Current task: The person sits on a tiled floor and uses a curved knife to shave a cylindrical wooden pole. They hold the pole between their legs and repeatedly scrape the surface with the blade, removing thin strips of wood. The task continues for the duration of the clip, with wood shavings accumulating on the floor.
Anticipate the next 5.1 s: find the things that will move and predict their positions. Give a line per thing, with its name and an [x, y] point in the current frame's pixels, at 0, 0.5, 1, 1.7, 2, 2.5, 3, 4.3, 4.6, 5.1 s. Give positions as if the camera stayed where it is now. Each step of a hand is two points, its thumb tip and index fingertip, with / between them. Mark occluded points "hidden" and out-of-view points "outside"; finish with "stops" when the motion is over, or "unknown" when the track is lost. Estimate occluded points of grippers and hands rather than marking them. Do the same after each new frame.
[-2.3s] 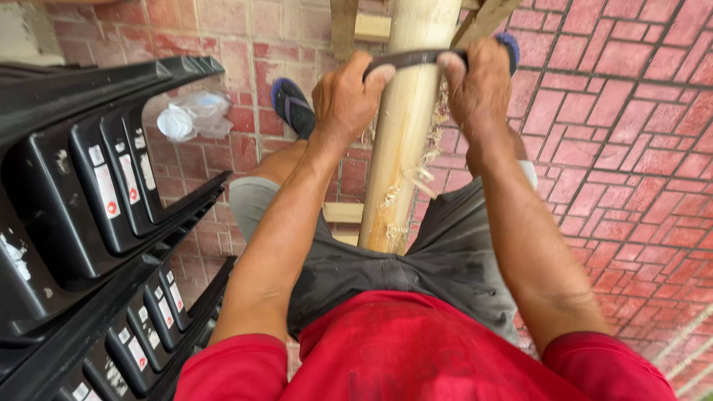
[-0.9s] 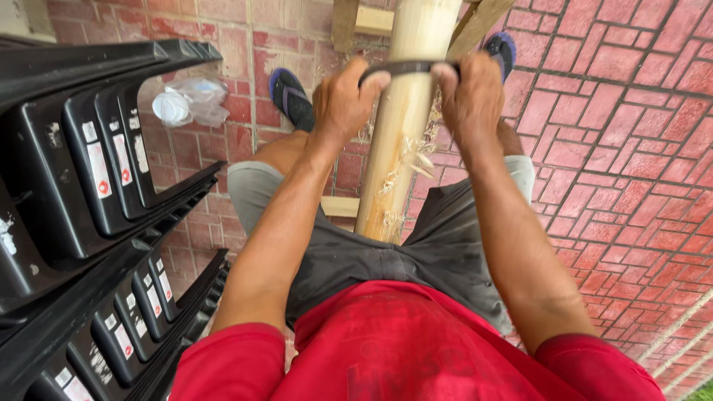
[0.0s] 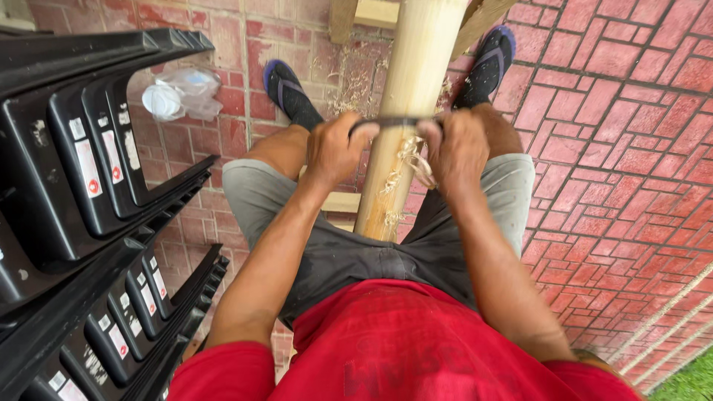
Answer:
curved dark knife: [392, 121] [397, 85] [395, 84] [394, 110] [407, 19] [403, 44] [386, 152] [389, 158] [399, 65] [389, 128]
left hand: [374, 123]/[360, 125] [380, 83]/[365, 83] [376, 98]/[361, 101] [371, 112]/[360, 114] [385, 36]/[370, 29] [380, 62]/[366, 67] [369, 148]/[358, 146] [369, 151]/[359, 153] [374, 85]/[360, 90] [378, 113]/[363, 114]
right hand: [422, 125]/[440, 124] [429, 74]/[451, 74] [421, 97]/[442, 99] [422, 109]/[441, 106] [444, 26]/[461, 24] [441, 61]/[455, 57] [416, 149]/[433, 148] [415, 156]/[433, 158] [429, 85]/[446, 82] [422, 114]/[438, 115]

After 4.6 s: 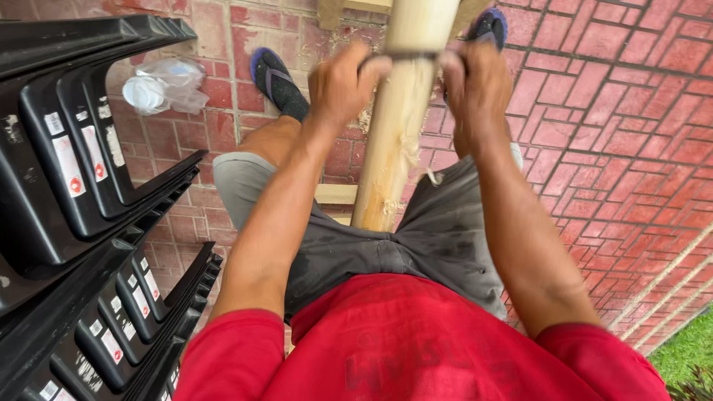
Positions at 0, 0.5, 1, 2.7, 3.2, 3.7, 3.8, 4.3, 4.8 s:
curved dark knife: [408, 55] [396, 120] [402, 73] outside [410, 78] [392, 149] [396, 144] [398, 133] [396, 114]
left hand: [381, 75]/[366, 79] [386, 104]/[370, 105] [382, 89]/[368, 88] [402, 20]/[383, 23] [385, 106]/[366, 110] [379, 148]/[363, 149] [380, 142]/[363, 143] [379, 131]/[360, 133] [376, 121]/[360, 122]
right hand: [438, 77]/[455, 74] [430, 107]/[446, 109] [431, 85]/[448, 90] unknown

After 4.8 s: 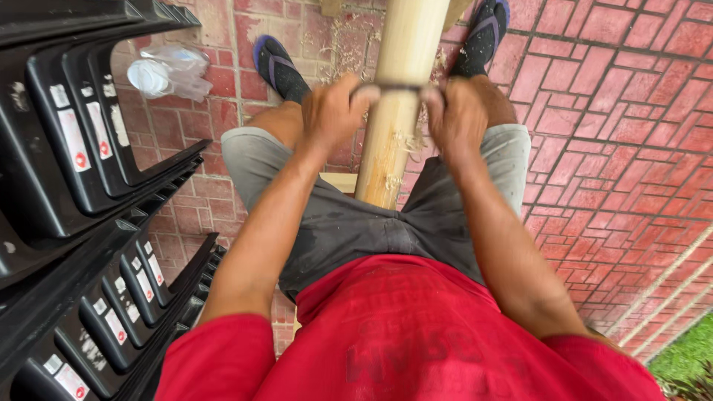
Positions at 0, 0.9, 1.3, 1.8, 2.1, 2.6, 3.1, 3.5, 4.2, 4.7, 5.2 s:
curved dark knife: [394, 86] [398, 81] [387, 104] [386, 114] [410, 16] [400, 55] [398, 72] [400, 73] [356, 124] [320, 78] [327, 56]
pale wooden pole: [394, 102] [394, 102] [394, 102] [394, 102] [394, 102] [394, 102] [394, 102] [394, 102] [394, 102] [439, 39] [430, 13]
left hand: [375, 92]/[359, 95] [378, 74]/[362, 78] [373, 99]/[361, 100] [372, 104]/[359, 104] [387, 33]/[367, 39] [379, 58]/[363, 61] [378, 80]/[360, 83] [380, 79]/[361, 86] [339, 147]/[336, 148] [317, 110]/[324, 119] [323, 90]/[330, 105]
right hand: [425, 96]/[439, 96] [431, 80]/[446, 81] [422, 101]/[441, 106] [419, 105]/[439, 108] [442, 34]/[457, 38] [431, 49]/[452, 53] [429, 76]/[448, 80] [431, 74]/[448, 73] [440, 154]/[451, 143] [422, 44]/[484, 16] outside

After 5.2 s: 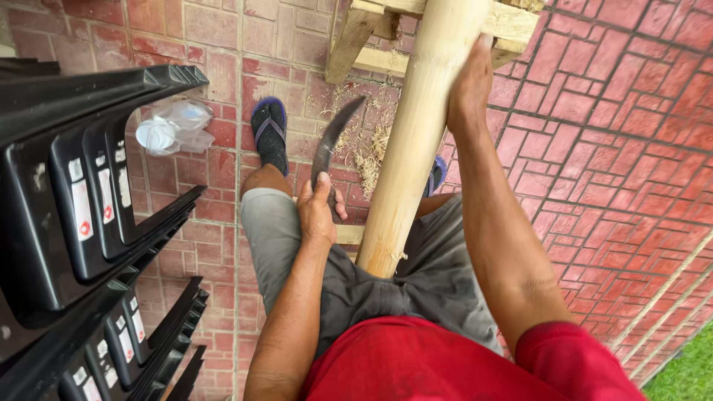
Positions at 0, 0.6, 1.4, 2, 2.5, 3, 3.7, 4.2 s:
curved dark knife: [326, 145] [338, 161] [356, 122] [426, 81] [441, 48] [444, 41] [463, 43] [444, 54]
pale wooden pole: [419, 125] [429, 94] [432, 130] stops
left hand: [322, 175]/[328, 185] [331, 181]/[331, 191] [343, 149]/[342, 159] [412, 84]/[394, 88] [420, 57]/[405, 65] [418, 67]/[399, 75] [440, 49]/[416, 53] [428, 58]/[407, 69]
right hand: [486, 41]/[461, 43] [448, 57]/[453, 56] [437, 141]/[465, 120] [477, 76]/[488, 65] [488, 51]/[501, 45] [484, 59]/[496, 52] [497, 54]/[510, 46] [492, 54]/[505, 41]

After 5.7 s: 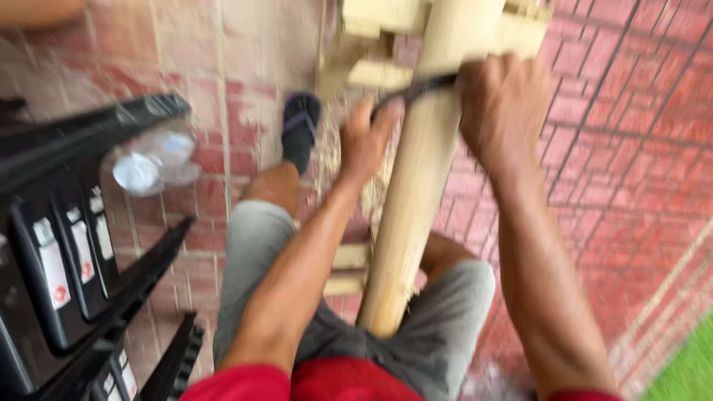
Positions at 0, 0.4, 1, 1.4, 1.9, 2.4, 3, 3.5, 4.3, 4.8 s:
curved dark knife: [414, 89] [422, 91] [445, 74] [457, 103] [444, 119] [327, 94] [336, 104] [333, 148] [302, 307] [328, 320]
pale wooden pole: [423, 156] [423, 156] [423, 156] [423, 156] [423, 156] [441, 137] [429, 168] [433, 178] [417, 241] [417, 241]
left hand: [402, 106]/[394, 111] [406, 104]/[394, 114] [417, 111]/[400, 115] [441, 102]/[420, 93] [419, 120]/[397, 125] [317, 129]/[326, 145] [325, 128]/[330, 147] [319, 178]/[326, 191] [291, 340]/[300, 341] [313, 348]/[313, 345]
right hand: [471, 82]/[475, 75] [475, 88]/[478, 74] [496, 96]/[498, 89] [500, 105]/[508, 97] [487, 139]/[507, 123] [395, 174]/[407, 166] [434, 73]/[473, 83] [398, 196]/[453, 181] [415, 272]/[428, 254] [442, 271]/[442, 272]

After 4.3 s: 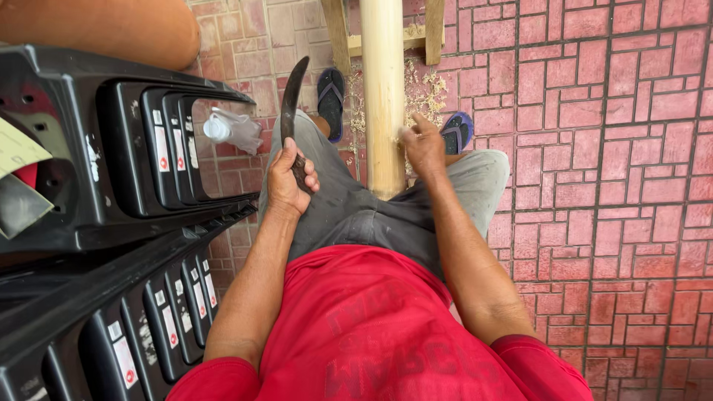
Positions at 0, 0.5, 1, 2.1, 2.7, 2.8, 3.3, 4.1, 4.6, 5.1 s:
curved dark knife: [289, 109] [306, 114] [359, 111] [389, 66] [380, 6] [379, 8] [393, 47] [397, 58] [395, 55] [389, 50]
left hand: [284, 138]/[297, 154] [298, 137]/[305, 151] [343, 133]/[339, 141] [369, 66]/[362, 56] [364, 11]/[364, 13] [365, 13]/[364, 17] [361, 62]/[357, 73] [367, 63]/[364, 78] [366, 60]/[364, 70] [359, 71]/[357, 83]
right hand: [405, 131]/[415, 116] [424, 116]/[425, 119] [409, 100]/[414, 76] [420, 76]/[423, 78] outside outside [401, 47]/[416, 40] [404, 45]/[419, 37] [403, 43]/[418, 35] [395, 43]/[404, 23]

